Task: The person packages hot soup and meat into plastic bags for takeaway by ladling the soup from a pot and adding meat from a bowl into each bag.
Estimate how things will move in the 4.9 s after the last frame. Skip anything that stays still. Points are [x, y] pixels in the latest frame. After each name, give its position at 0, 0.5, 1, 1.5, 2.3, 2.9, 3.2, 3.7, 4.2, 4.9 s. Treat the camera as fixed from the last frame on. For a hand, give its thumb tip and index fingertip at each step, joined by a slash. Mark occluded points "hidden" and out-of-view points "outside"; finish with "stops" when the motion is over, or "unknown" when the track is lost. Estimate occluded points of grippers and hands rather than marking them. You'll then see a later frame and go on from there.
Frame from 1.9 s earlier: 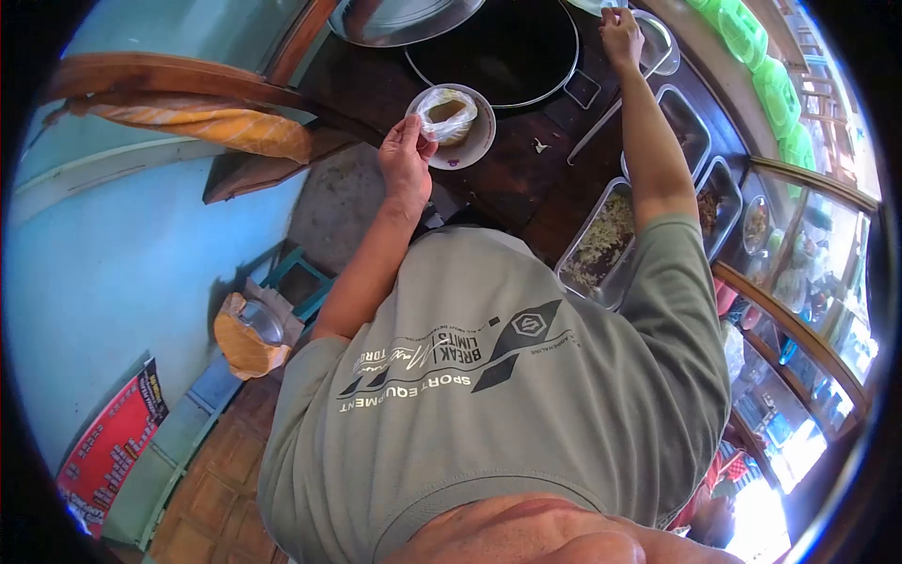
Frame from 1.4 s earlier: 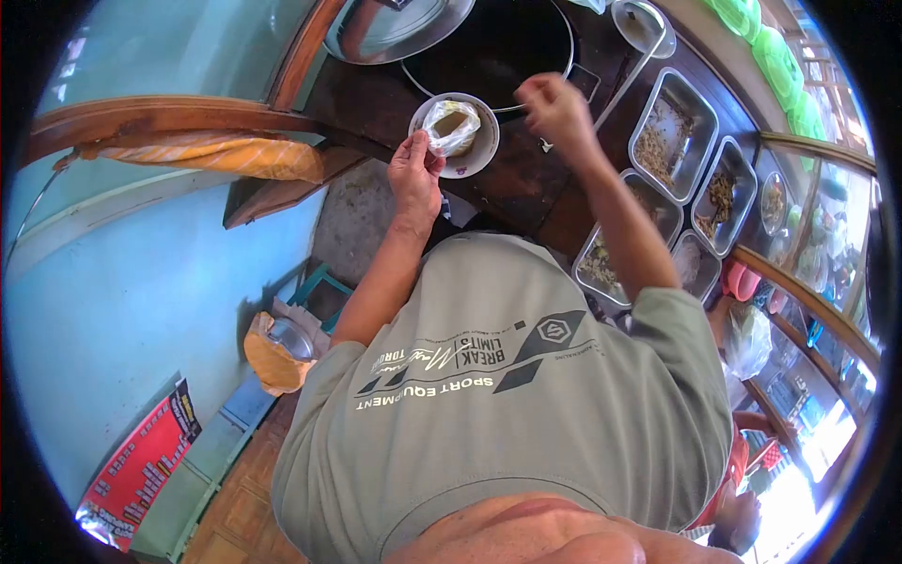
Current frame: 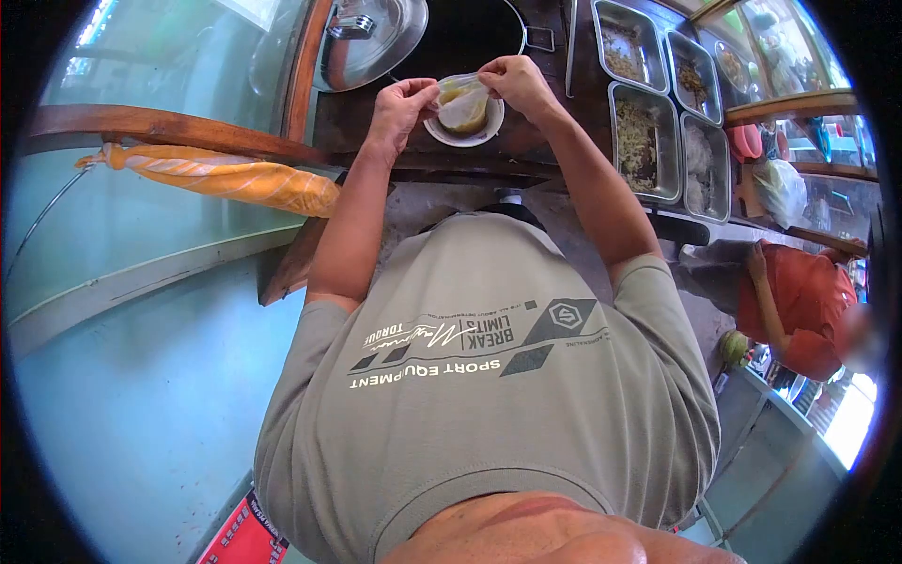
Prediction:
clear plastic bag of yellow soup: [462, 109] [462, 111] [465, 103] [469, 97] [463, 90] [460, 87] [462, 89] [463, 96] stops
translucent plastic scoop with spout: hidden hidden hidden outside [455, 52] [451, 66] [461, 44] [489, 15] [484, 38] [482, 37]
left hand: [436, 87]/[437, 86] [421, 97]/[433, 94] [447, 101]/[444, 102] [440, 94]/[443, 96] [437, 88]/[442, 89] stops
right hand: [480, 75]/[480, 72] [475, 89]/[472, 95] [483, 68]/[472, 83] outside [462, 45]/[464, 46] [461, 53]/[462, 53] [475, 25]/[486, 27] outside [505, 10]/[518, 10] [509, 25]/[523, 20]

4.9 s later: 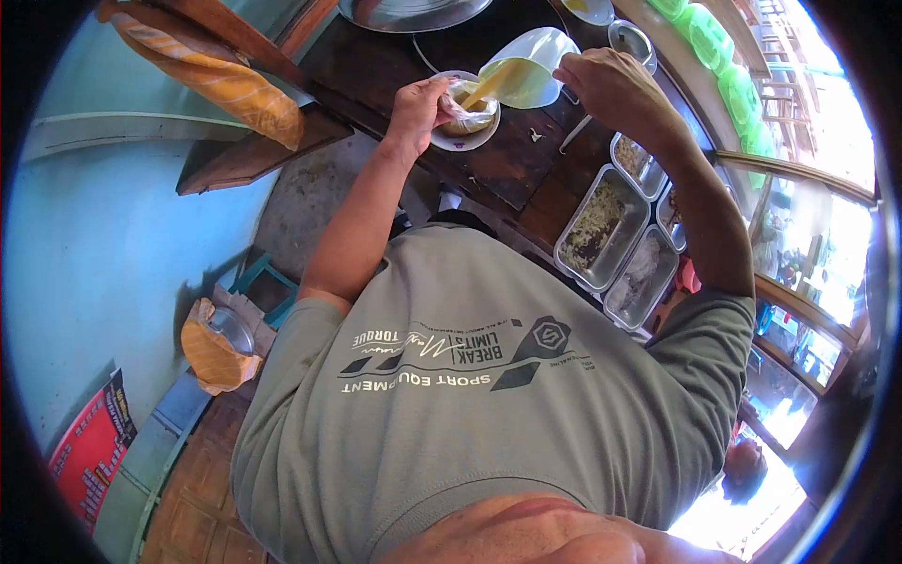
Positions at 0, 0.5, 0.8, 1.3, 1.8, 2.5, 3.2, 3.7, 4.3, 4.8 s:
translucent plastic scoop with spout: [527, 69] [544, 63] [550, 42] [593, 4] [597, 1] hidden hidden hidden hidden hidden
right hand: [560, 73]/[577, 76] [584, 67]/[592, 72] [572, 76]/[578, 76] [614, 37]/[608, 37] [586, 47]/[587, 45] [495, 104]/[493, 94] [513, 97]/[513, 81] [510, 104]/[510, 93] [525, 108]/[536, 79] [470, 93]/[472, 79]

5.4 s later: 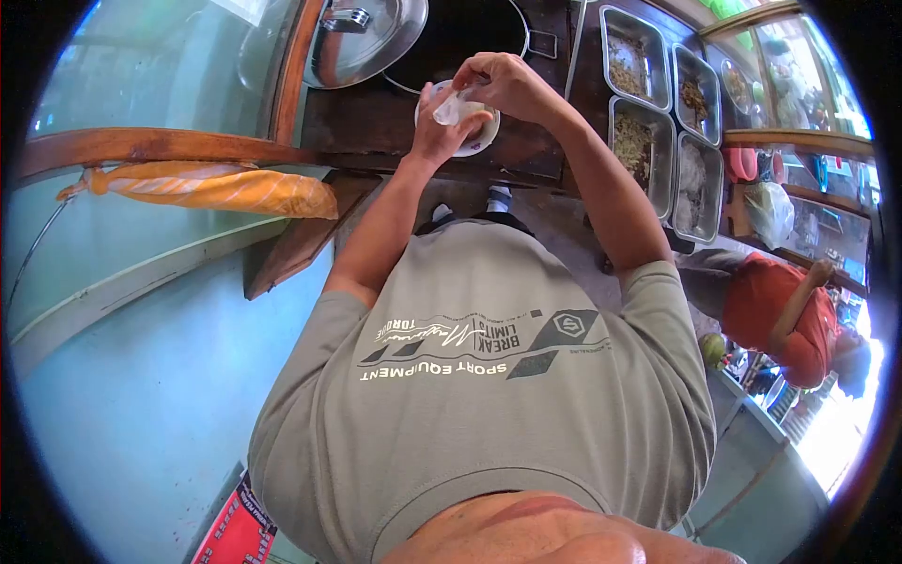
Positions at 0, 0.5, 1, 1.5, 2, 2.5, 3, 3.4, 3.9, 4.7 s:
clear plastic bag of yellow soup: [459, 113] [464, 107] [452, 94] [457, 112] [459, 108] [467, 99] [472, 111] [470, 115] stops
left hand: [485, 119]/[466, 87] [469, 82]/[465, 92] [460, 83]/[455, 74] [439, 109]/[474, 107] [467, 119]/[477, 123] [463, 118]/[456, 123] [457, 113]/[456, 104] [458, 108]/[454, 101] [453, 104]/[446, 97] [450, 104]/[447, 100]
right hand: [466, 94]/[460, 81] [469, 118]/[478, 83] [441, 106]/[439, 91] [459, 130]/[457, 115] [499, 120]/[485, 118] [483, 121]/[472, 122] [472, 111]/[468, 104] [459, 97]/[461, 96] [459, 104]/[455, 97] [463, 97]/[469, 84]

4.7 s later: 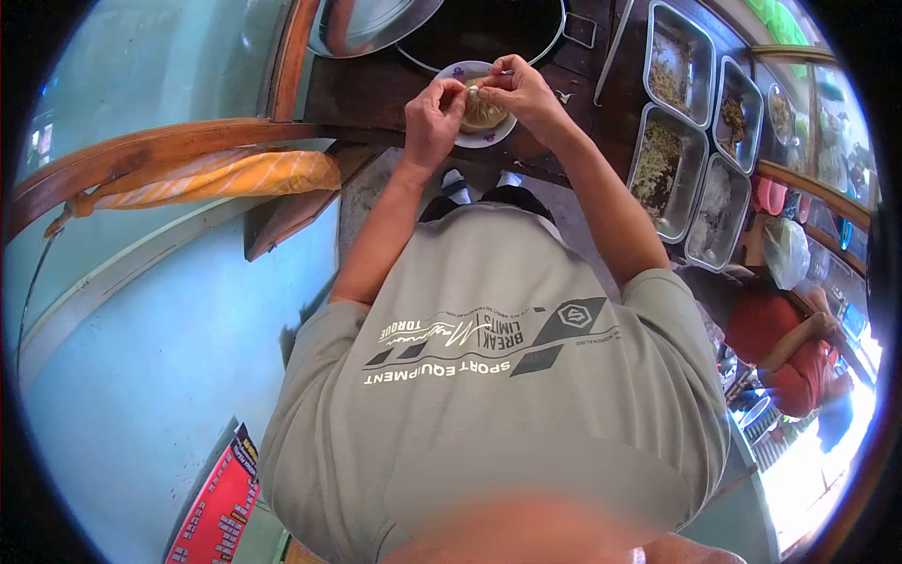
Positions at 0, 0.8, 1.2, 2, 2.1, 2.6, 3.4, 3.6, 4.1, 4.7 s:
clear plastic bag of yellow soup: [481, 109] [488, 114] [484, 116] [484, 113] [485, 113] [481, 116] [473, 116] [530, 132] [779, 281] [812, 336]
left hand: [465, 95]/[461, 90] [473, 105]/[470, 97] [471, 99]/[466, 89] [490, 97]/[486, 88] [492, 96]/[485, 87] [484, 102]/[477, 93] [469, 94]/[481, 88] [542, 106]/[554, 94] [772, 213]/[784, 216] [784, 262]/[793, 273]
right hand: [480, 89]/[489, 73] [480, 93]/[478, 83] [480, 101]/[476, 91] [481, 92]/[484, 81] [482, 91]/[484, 81] [483, 92]/[482, 82] [477, 98]/[479, 90] [548, 110]/[554, 103] [792, 286]/[798, 284] [820, 340]/[821, 341]

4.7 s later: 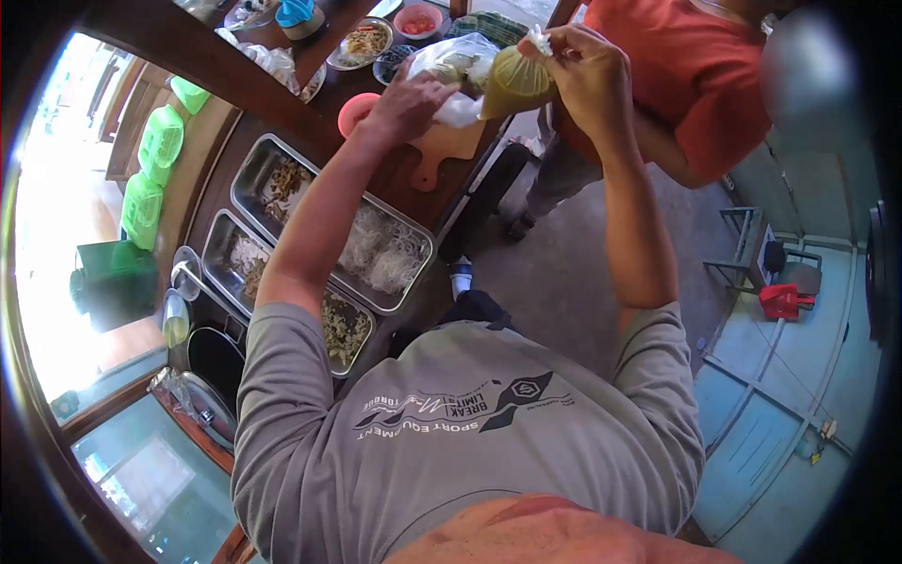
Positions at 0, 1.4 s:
clear plastic bag of yellow soup: [516, 80] [447, 100]
left hand: [437, 116]/[458, 90] [422, 127]/[432, 126]
right hand: [527, 50]/[536, 41] [459, 81]/[466, 76]

